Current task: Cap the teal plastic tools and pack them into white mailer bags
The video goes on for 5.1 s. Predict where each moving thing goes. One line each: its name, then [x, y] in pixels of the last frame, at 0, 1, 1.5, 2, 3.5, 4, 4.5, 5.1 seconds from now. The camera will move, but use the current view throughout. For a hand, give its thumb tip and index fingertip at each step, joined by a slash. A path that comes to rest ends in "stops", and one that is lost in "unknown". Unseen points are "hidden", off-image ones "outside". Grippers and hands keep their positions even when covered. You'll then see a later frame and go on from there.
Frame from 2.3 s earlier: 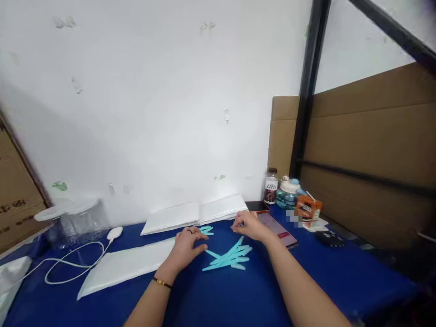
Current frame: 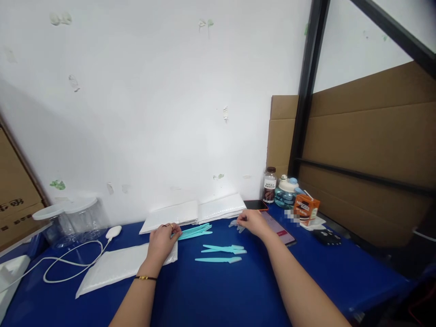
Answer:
teal plastic tool: [219, 260] [219, 260] [219, 260] [219, 260] [192, 228] [201, 228] [204, 233] [205, 234]
teal plastic tool: hidden [219, 259] [219, 259] [215, 244] hidden hidden hidden hidden
clear plastic cap: hidden hidden hidden hidden hidden [244, 230] [229, 231] [223, 226]
left hand: [180, 233]/[179, 234] [205, 240]/[203, 246] [200, 241]/[199, 242] [202, 247]/[201, 249] [184, 233]/[182, 236] [194, 235]/[192, 237] [196, 240]/[195, 240] [196, 238]/[195, 240]
right hand: [237, 222]/[238, 225] [228, 237]/[227, 237] [238, 224]/[236, 225] [230, 242]/[230, 242] [241, 219]/[241, 222] [252, 233]/[241, 230] [232, 231]/[231, 233] [224, 221]/[225, 225]

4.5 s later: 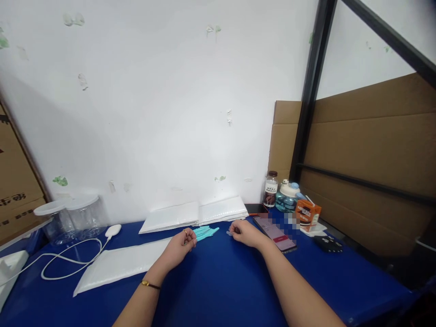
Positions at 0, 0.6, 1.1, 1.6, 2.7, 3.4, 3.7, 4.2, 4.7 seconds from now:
teal plastic tool: [206, 234] [206, 235] [207, 237] [211, 265] stops
teal plastic tool: hidden hidden hidden hidden [199, 228] [207, 233] [208, 235] [216, 261] [210, 261]
clear plastic cap: [230, 233] [224, 228] [218, 233] [230, 266] stops
clear plastic cap: hidden hidden hidden hidden hidden [222, 225] [217, 228] [227, 259] [227, 259]
left hand: [196, 241]/[195, 241] [197, 240]/[196, 241] [197, 242]/[196, 244] [201, 253]/[201, 251] [193, 233]/[193, 236] [201, 238]/[200, 241] [202, 238]/[201, 242] [207, 257]/[206, 256] [188, 241]/[189, 239]
right hand: [233, 234]/[232, 235] [226, 223]/[226, 228] [221, 229]/[222, 233] [240, 224]/[238, 226] unknown

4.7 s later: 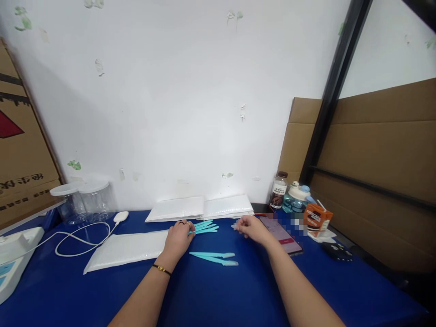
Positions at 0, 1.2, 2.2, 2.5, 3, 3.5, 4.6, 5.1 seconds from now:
teal plastic tool: [203, 231] [214, 227] [212, 247] stops
teal plastic tool: hidden [210, 236] [210, 230] [211, 226] [212, 224] [212, 224] [214, 245] [214, 245]
clear plastic cap: [235, 226] [225, 227] [229, 244] [229, 244] [229, 244] [229, 244] hidden hidden
clear plastic cap: hidden hidden hidden [236, 219] [232, 220] [224, 222] hidden hidden
left hand: [192, 233]/[194, 232] [203, 226]/[204, 231] [198, 229]/[199, 233] [200, 227]/[201, 232] [201, 225]/[203, 228] [201, 226]/[204, 227] unknown
right hand: [238, 228]/[239, 229] [228, 225]/[227, 226] [241, 223]/[239, 225] [235, 219]/[235, 218] [233, 218]/[231, 215] [227, 222]/[223, 220] [246, 214]/[241, 213] [238, 231]/[238, 230]

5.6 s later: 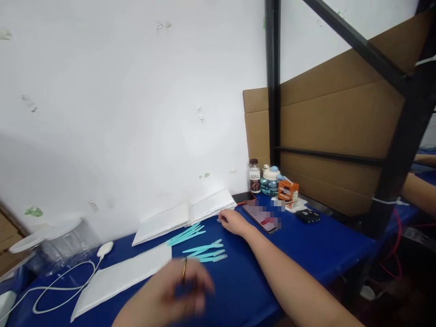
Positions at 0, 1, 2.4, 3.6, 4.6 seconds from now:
teal plastic tool: hidden [199, 232] [202, 263] stops
teal plastic tool: hidden hidden [194, 232] [199, 243] [199, 243]
clear plastic cap: hidden hidden hidden [223, 216] [208, 224]
left hand: [196, 279]/[201, 270] [188, 240]/[188, 241] [184, 236]/[185, 240] [183, 239]/[185, 234] [185, 233]/[186, 238]
right hand: [223, 221]/[220, 222] [213, 226]/[212, 225] [219, 222]/[219, 225] [225, 217]/[224, 219] [211, 226]/[213, 225]

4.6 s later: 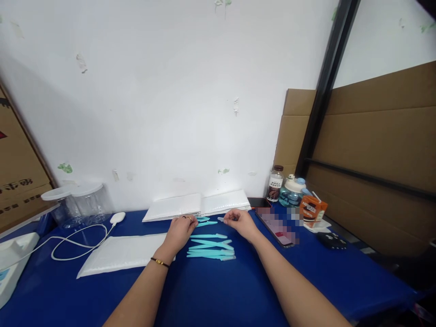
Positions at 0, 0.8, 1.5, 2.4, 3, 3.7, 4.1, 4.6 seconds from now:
teal plastic tool: [206, 223] [210, 223] [210, 239] hidden hidden hidden hidden hidden
teal plastic tool: hidden hidden [201, 220] [203, 224] [209, 228] [210, 225] [211, 232] [207, 232]
left hand: [196, 222]/[195, 227] [200, 221]/[199, 227] [192, 226]/[195, 220] [194, 223]/[194, 228] [201, 225]/[201, 229] [199, 223]/[198, 228] [203, 228]/[204, 233] [198, 226]/[195, 217]
right hand: [224, 222]/[225, 221] [221, 223]/[222, 220] [247, 214]/[244, 213] [226, 223]/[224, 225] [222, 226]/[220, 227] [225, 223]/[224, 225] [222, 232]/[220, 234] [242, 221]/[234, 218]

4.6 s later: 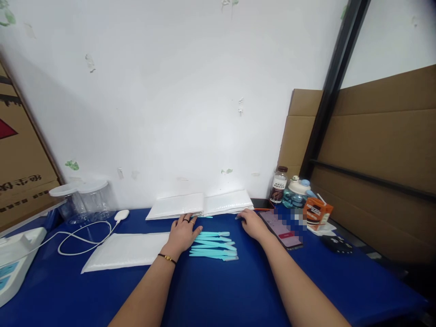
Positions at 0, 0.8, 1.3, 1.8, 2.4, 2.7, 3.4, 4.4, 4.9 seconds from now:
teal plastic tool: [206, 216] [202, 224] [206, 223] [212, 225] hidden hidden hidden hidden hidden
bunch of teal plastic tools: hidden hidden hidden hidden [220, 244] [224, 241] [225, 236] [231, 247] [233, 226]
left hand: [201, 226]/[198, 217] [194, 226]/[194, 225] [196, 224]/[196, 226] [202, 226]/[202, 228] [219, 266]/[215, 225] [222, 250]/[218, 239] [220, 239]/[218, 233] [224, 258]/[224, 253] [236, 230]/[238, 219]
right hand: [245, 222]/[237, 218] [236, 226]/[233, 227] [226, 220]/[226, 222] [223, 225]/[221, 226] [228, 220]/[226, 218] [222, 219]/[219, 224] [223, 216]/[221, 227] [224, 219]/[223, 230] [231, 231]/[229, 202]

